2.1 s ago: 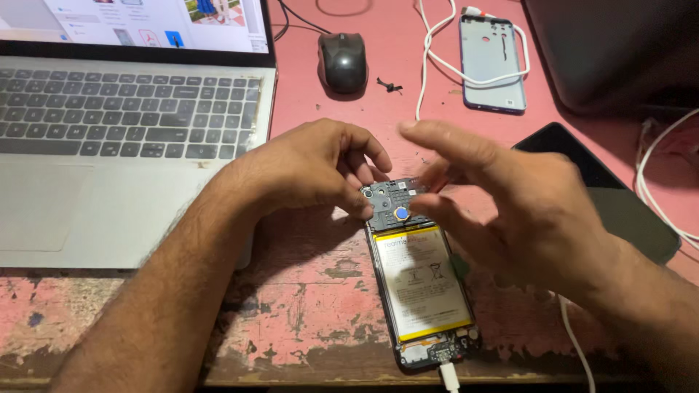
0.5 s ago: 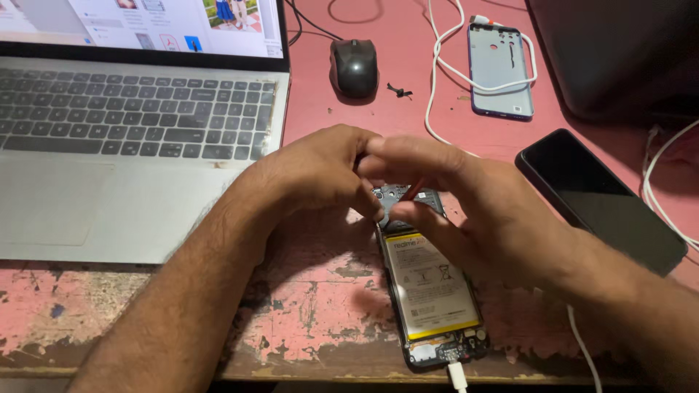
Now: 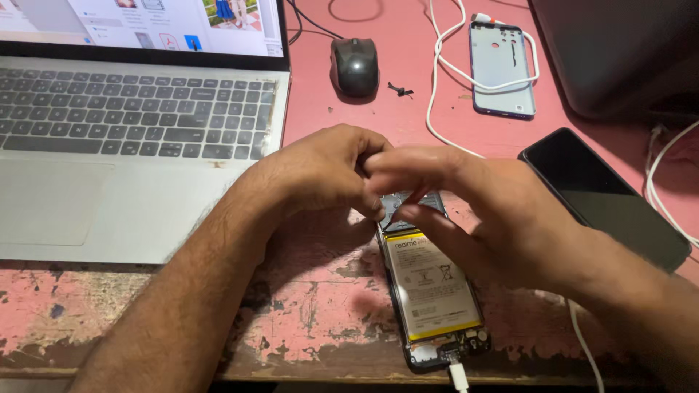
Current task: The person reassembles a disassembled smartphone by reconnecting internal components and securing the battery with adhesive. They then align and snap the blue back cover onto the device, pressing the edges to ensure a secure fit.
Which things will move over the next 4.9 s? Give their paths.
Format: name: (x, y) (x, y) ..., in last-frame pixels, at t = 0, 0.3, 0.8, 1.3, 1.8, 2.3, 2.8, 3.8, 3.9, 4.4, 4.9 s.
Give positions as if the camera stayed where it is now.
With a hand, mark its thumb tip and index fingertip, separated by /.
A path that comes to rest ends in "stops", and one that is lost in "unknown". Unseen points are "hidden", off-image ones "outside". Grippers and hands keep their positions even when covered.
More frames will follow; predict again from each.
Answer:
opened smartphone with exposed battery: (431, 276) (430, 276) (431, 272) (431, 270) (435, 268) (408, 252) (371, 247) (373, 248) (373, 248) (369, 239) (370, 237)
orange precision screwdriver: (416, 193) (436, 174) (468, 143) (487, 170) (471, 186) (494, 159) (480, 159) (474, 166) (473, 168) (472, 174) (463, 172)
white charging cable: (429, 124) (429, 124) (429, 124) (429, 124) (429, 124) (441, 118) (414, 117) (386, 102) (382, 104) stops
left hand: (373, 217)/(389, 176) (389, 205)/(392, 174) (379, 205)/(391, 177) (472, 265)/(391, 197) (496, 262)/(406, 177) (430, 273)/(413, 149) (407, 266)/(407, 162) (385, 187)/(390, 153) (390, 180)/(387, 165) (436, 289)/(391, 222) (438, 295)/(397, 234)
right hand: (404, 218)/(385, 163) (403, 230)/(370, 173) (449, 159)/(479, 50) (466, 202)/(463, 182) (461, 211)/(454, 196) (481, 181)/(472, 159) (461, 174)/(445, 163) (458, 179)/(438, 170) (453, 179)/(436, 180) (442, 187)/(434, 190) (437, 181)/(467, 199)

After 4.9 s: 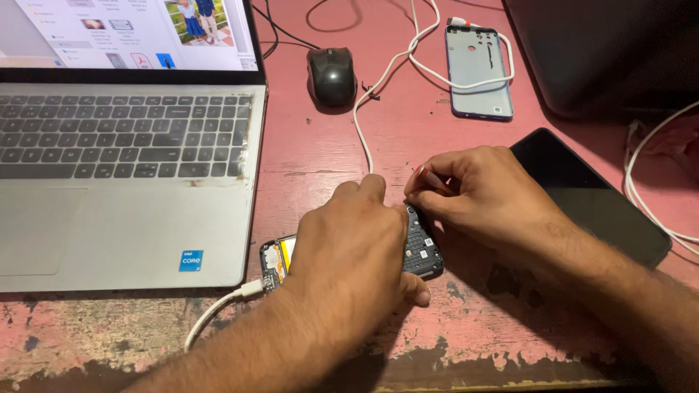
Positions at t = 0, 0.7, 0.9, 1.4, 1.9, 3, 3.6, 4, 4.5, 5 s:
orange precision screwdriver: (440, 184) (439, 188) (439, 189) (448, 184) (453, 160) (439, 172) (443, 169) (438, 173) (462, 140) (442, 169)
left hand: (421, 310)/(378, 250) (408, 309)/(377, 251) (401, 303)/(379, 242) (398, 303)/(369, 243) (396, 302)/(398, 208) (394, 300)/(379, 212) (398, 301)/(380, 212) (394, 297)/(381, 209) (389, 300)/(376, 211) (387, 191)/(385, 178)
right hand: (415, 195)/(446, 210) (415, 203)/(410, 210) (417, 206)/(406, 207) (426, 199)/(409, 187) (445, 160)/(475, 96) (431, 195)/(421, 107) (423, 181)/(417, 103) (418, 192)/(406, 117) (443, 152)/(436, 139) (423, 177)/(427, 167)

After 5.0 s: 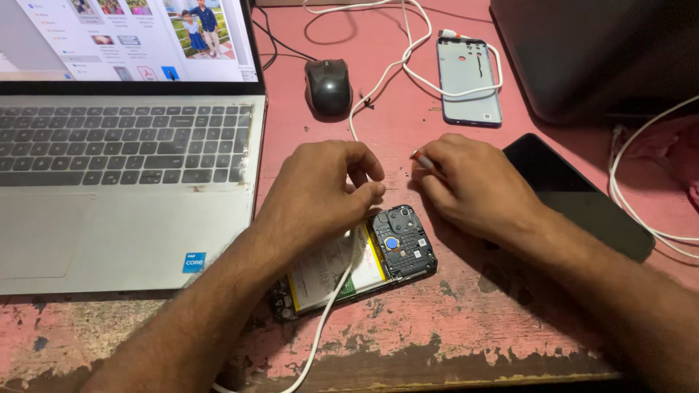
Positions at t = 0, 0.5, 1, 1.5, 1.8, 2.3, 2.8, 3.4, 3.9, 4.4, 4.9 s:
opened smartphone with exposed battery: (353, 263) (353, 263) (353, 263) (353, 263) (354, 268) (382, 281) (378, 282) (337, 264) (328, 271) (331, 258) (337, 261)
orange precision screwdriver: (435, 168) (444, 189) (467, 191) (417, 209) (408, 222) (417, 189) (448, 202) (500, 180) (484, 189) (458, 225) (462, 265)
black plastic speaker cover: (482, 197) (482, 197) (482, 197) hidden hidden hidden hidden (490, 220) (470, 210) (410, 236) (412, 251)
left hand: (382, 189)/(380, 178) (393, 207)/(387, 190) (405, 188)/(406, 179) (338, 123)/(337, 136) (345, 148)/(342, 159) (334, 249)/(328, 248) (364, 284)/(368, 273) (313, 232)/(313, 229) (359, 287)/(362, 272) (370, 307)/(362, 303) (367, 238)/(363, 232)
right hand: (417, 176)/(421, 167) (418, 193)/(423, 183) (423, 175)/(419, 191) (414, 281)/(392, 205) (415, 296)/(377, 206) (399, 209)/(395, 184) (444, 219)/(424, 198) (485, 234)/(464, 190) (481, 215)/(475, 194) (436, 239)/(426, 217) (453, 287)/(420, 262)

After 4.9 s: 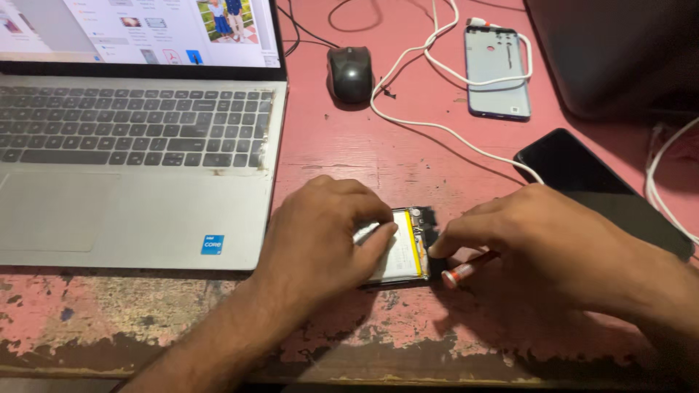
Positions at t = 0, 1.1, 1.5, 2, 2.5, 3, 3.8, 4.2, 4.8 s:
orange precision screwdriver: (483, 260) (446, 210) (488, 171) (464, 189) (450, 205) (452, 208) (456, 200) (454, 202) (448, 191)
black plastic speaker cover: (434, 242) (429, 248) (457, 207) (440, 230) (423, 241) stops
left hand: (387, 228)/(383, 222) (385, 230)/(379, 222) (386, 229)/(378, 222) (386, 230)/(380, 222) (386, 229)/(380, 221) (405, 278)/(401, 264) (414, 318)/(409, 290) (375, 331)/(406, 285) (399, 264)/(403, 253)
right hand: (472, 282)/(439, 255) (436, 289)/(418, 201) (460, 258)/(456, 168) (455, 279)/(435, 186) (433, 298)/(416, 201) (428, 301)/(414, 200) (431, 226)/(419, 212) (427, 256)/(405, 202) (420, 211)/(414, 217)

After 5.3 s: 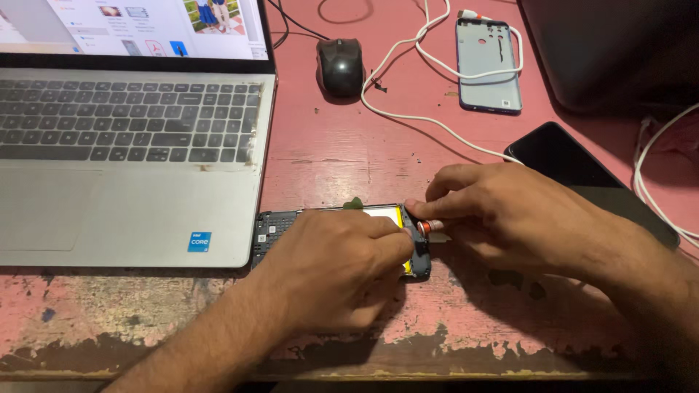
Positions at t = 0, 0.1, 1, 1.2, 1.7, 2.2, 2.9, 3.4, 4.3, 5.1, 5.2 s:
orange precision screwdriver: (440, 225) (440, 223) (447, 200) (445, 196) (469, 165) (474, 167) (449, 190) (451, 192) (481, 166) (485, 179) (487, 183)
black plastic speaker cover: (418, 242) (418, 244) (416, 240) (420, 241) (442, 220) (446, 206) (418, 230) (419, 238) (441, 212) stops
left hand: (391, 284)/(383, 263) (390, 282)/(382, 264) (388, 281)/(383, 269) (392, 284)/(382, 277) (394, 269)/(389, 261) (402, 281)/(405, 253) (376, 245)/(377, 228) (380, 255)/(378, 245) (384, 263)/(379, 249) (386, 262)/(371, 252) (385, 264)/(372, 252)
right hand: (445, 234)/(418, 215) (435, 235)/(412, 219) (414, 217)/(399, 208) (419, 229)/(419, 207) (454, 200)/(442, 181) (453, 185)/(441, 166) (424, 209)/(409, 196) (430, 216)/(422, 204) (449, 183)/(441, 191) (448, 208)/(440, 209) (450, 209)/(442, 213)

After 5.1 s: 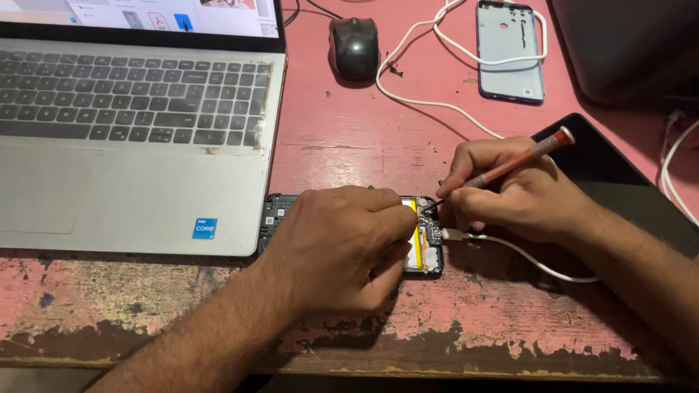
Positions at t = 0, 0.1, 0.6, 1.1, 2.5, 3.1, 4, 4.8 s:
orange precision screwdriver: (499, 171) (500, 175) (521, 155) (523, 143) (500, 178) (483, 236) (503, 194) (484, 215)
black plastic speaker cover: (453, 203) (453, 203) (453, 203) (466, 199) (434, 232) (428, 233) (426, 220) (428, 223)
left hand: (395, 253)/(380, 243) (394, 256)/(382, 243) (392, 256)/(380, 244) (388, 255)/(373, 247) (409, 319)/(397, 304) (404, 310)/(403, 294) (429, 312)/(416, 284) (411, 304)/(412, 283)
right hand: (458, 200)/(450, 201) (461, 202)/(453, 205) (479, 174)/(468, 157) (473, 182)/(481, 145) (432, 206)/(446, 178) (448, 232)/(446, 215) (444, 205)/(458, 195) (446, 227)/(446, 206)

